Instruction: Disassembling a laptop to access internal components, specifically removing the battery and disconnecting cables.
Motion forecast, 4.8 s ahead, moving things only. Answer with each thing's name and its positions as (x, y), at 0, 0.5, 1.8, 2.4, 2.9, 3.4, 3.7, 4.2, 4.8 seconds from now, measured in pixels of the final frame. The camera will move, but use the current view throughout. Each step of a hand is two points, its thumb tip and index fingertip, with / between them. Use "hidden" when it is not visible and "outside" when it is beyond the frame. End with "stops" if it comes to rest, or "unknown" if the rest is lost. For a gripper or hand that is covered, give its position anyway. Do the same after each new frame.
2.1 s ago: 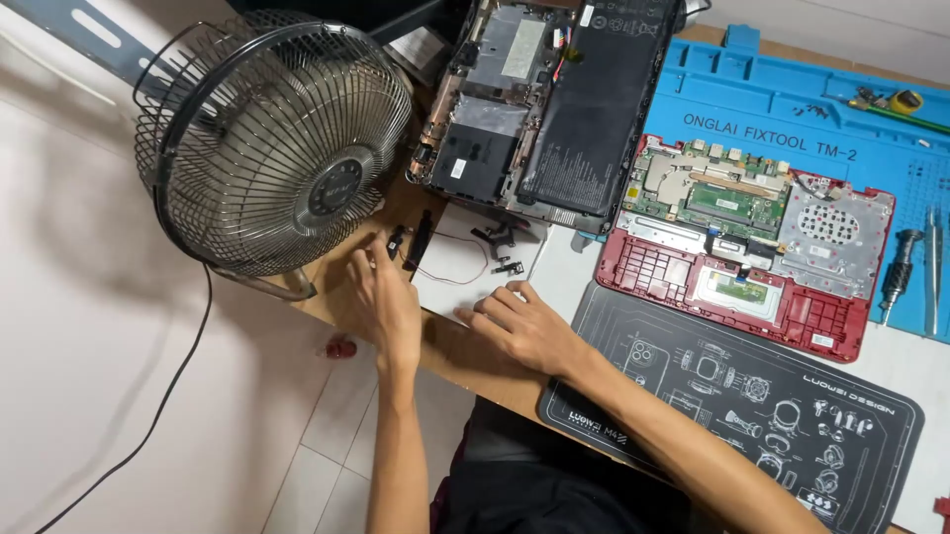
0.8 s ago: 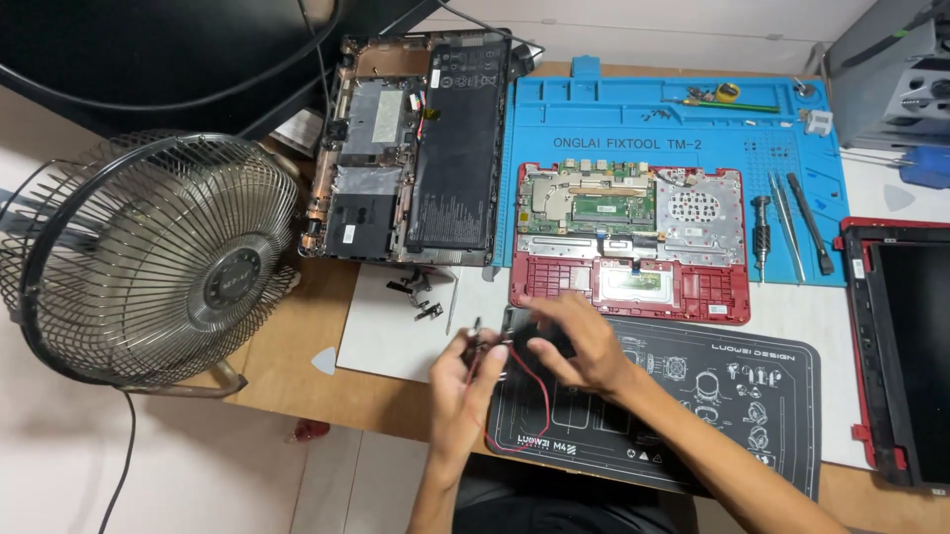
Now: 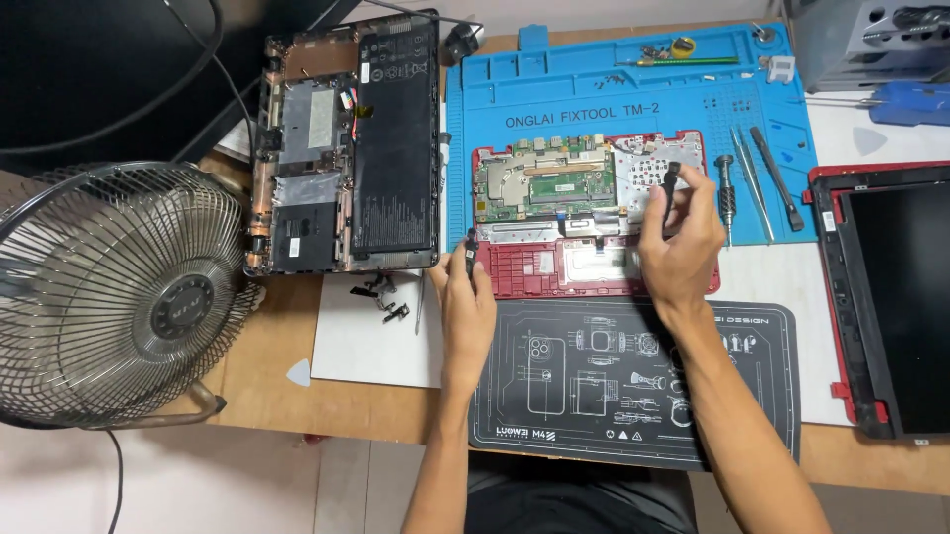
black laptop speaker module: (669, 190) (694, 187) (680, 189) (692, 188) (667, 208) stops
left hand: (475, 273)/(469, 249) (488, 258)/(474, 242) (481, 261)/(480, 240) (494, 276)/(479, 244) (502, 262)/(485, 235) (489, 261)/(482, 244) (492, 261)/(489, 250) stops
right hand: (660, 190)/(674, 172) (688, 180)/(701, 162) (673, 183)/(686, 164) (693, 183)/(723, 140) (647, 198)/(673, 169) (529, 244)/(529, 239) (517, 243)/(517, 244) (516, 251)/(520, 254) (515, 243)/(518, 246)

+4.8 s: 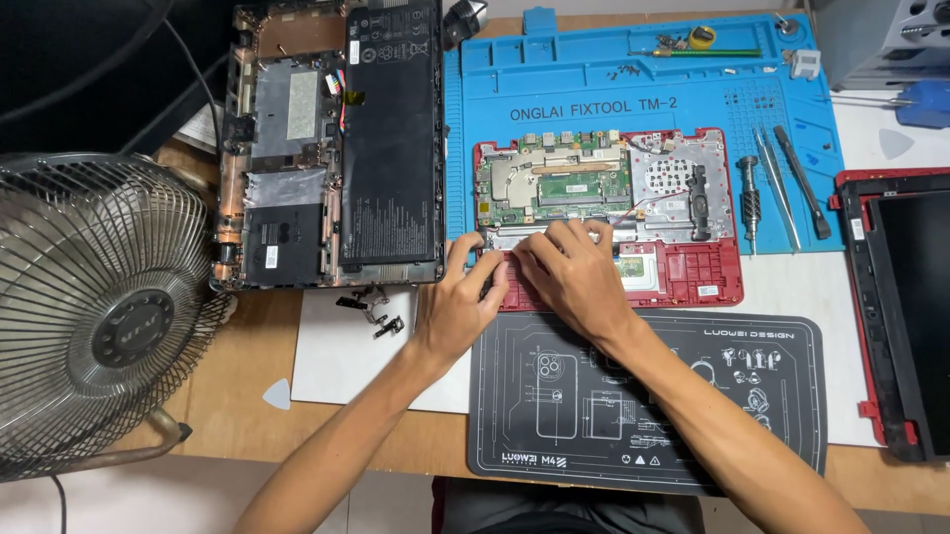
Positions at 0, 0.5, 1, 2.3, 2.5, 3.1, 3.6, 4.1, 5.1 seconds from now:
left hand: (502, 266)/(500, 266) (503, 272)/(513, 261) (515, 276)/(521, 260) (546, 285)/(551, 267) (573, 273)/(573, 254) (572, 271)/(576, 248) (568, 274)/(583, 250) stops
right hand: (525, 251)/(528, 255) (561, 249)/(562, 247) (578, 253)/(585, 250) (603, 235)/(610, 232) (604, 235)/(612, 232) (603, 248)/(605, 247) (644, 234)/(649, 228) (637, 266)/(648, 271) (624, 271)/(628, 259)

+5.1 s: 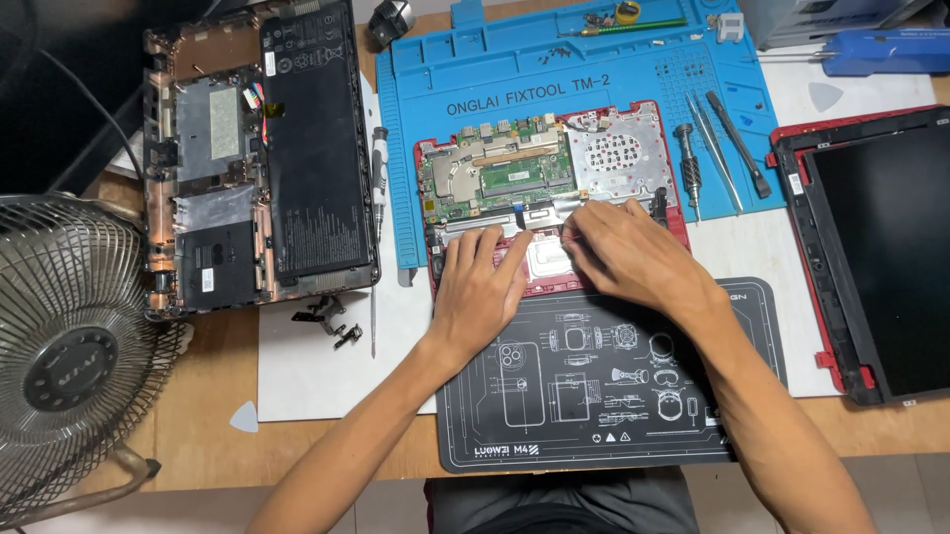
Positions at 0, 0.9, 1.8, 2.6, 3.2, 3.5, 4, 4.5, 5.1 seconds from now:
left hand: (514, 264)/(528, 237) (514, 264)/(527, 239) (514, 265)/(529, 238) (516, 265)/(528, 238) (515, 263)/(529, 237) (517, 266)/(534, 235) (515, 262)/(532, 221) (516, 261)/(532, 224) (513, 260)/(528, 217)
right hand: (572, 253)/(575, 241) (563, 239)/(560, 220) (566, 239)/(563, 221) (567, 237)/(564, 213) (577, 209)/(574, 201) (573, 245)/(579, 240) (570, 247)/(567, 241) (568, 248)/(563, 230) (571, 245)/(572, 240)

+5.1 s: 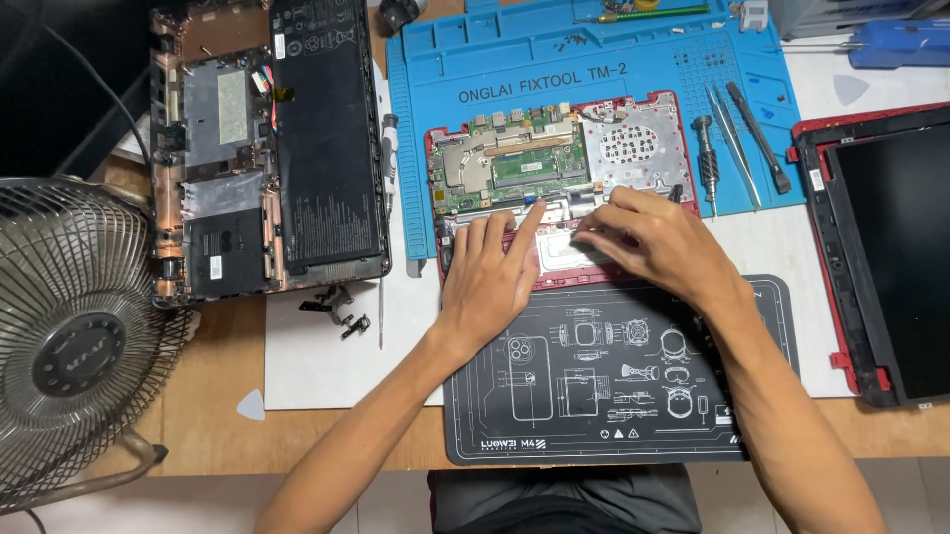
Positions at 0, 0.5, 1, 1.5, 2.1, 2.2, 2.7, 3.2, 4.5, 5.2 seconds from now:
left hand: (526, 252)/(542, 208) (527, 254)/(547, 224) (533, 253)/(553, 226) (558, 249)/(581, 228) (558, 246)/(584, 228) (557, 246)/(585, 229) (560, 243)/(580, 235) (557, 248)/(578, 237) (595, 232)/(610, 222) (596, 231)/(610, 223)
right hand: (585, 238)/(586, 232) (599, 218)/(601, 225) (603, 219)/(605, 214) (610, 223)/(610, 220) (602, 227)/(604, 226) (602, 229)/(605, 226) (604, 215)/(608, 211) (606, 215)/(613, 211) (643, 212)/(644, 210) (650, 208)/(653, 201)

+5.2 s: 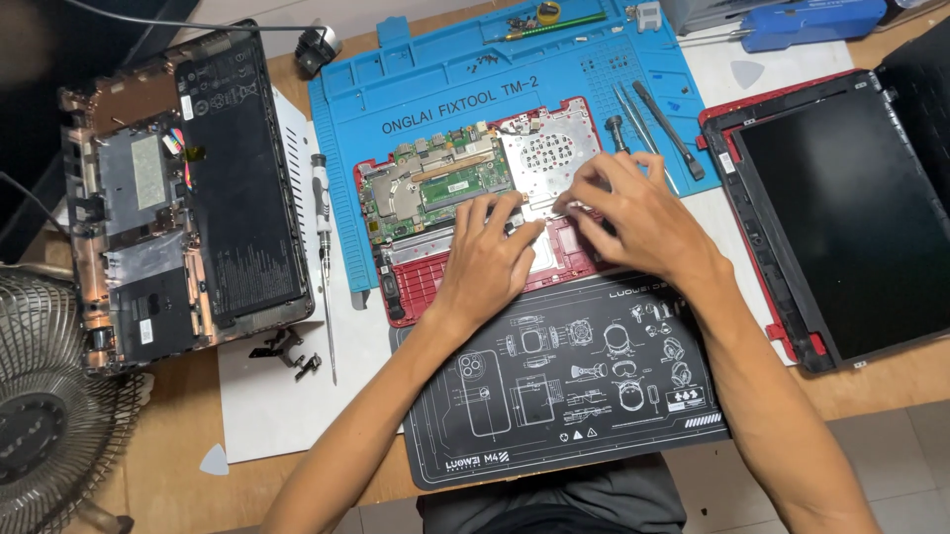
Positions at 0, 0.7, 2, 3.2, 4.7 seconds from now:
left hand: (524, 241)/(537, 231) (550, 239)/(558, 226) (555, 241)/(571, 221) (564, 245)/(588, 220) (584, 263)/(612, 224)
right hand: (571, 213)/(572, 206) (601, 225)/(625, 215) (612, 221)/(634, 215) (608, 209)/(610, 196) (616, 206)/(631, 192)

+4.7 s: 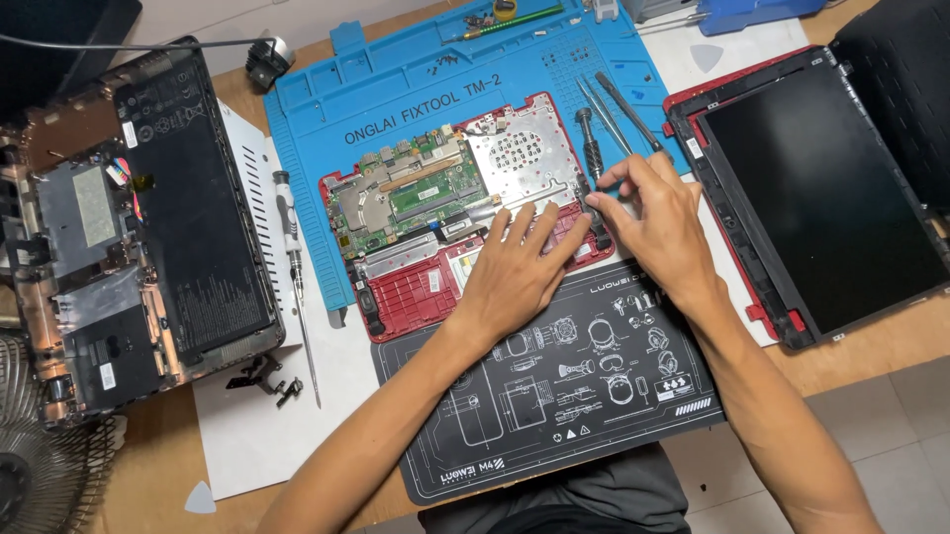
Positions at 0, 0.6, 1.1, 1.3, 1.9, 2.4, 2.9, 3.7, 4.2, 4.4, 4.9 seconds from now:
left hand: (562, 261)/(586, 219) (579, 274)/(599, 236) (590, 286)/(608, 247) (589, 282)/(606, 249) (579, 269)/(582, 237) (574, 268)/(573, 243) (577, 274)/(572, 258) (369, 269)/(385, 257) (345, 277)/(363, 267) (349, 275)/(364, 265) (346, 275)/(362, 259)
right hand: (588, 200)/(602, 185) (587, 200)/(611, 180) (608, 174)/(612, 175) (602, 176)/(603, 178) (602, 187)/(595, 186) (599, 187)/(593, 190) (592, 187)/(593, 187) (451, 277)/(443, 268) (391, 270)/(370, 260) stops

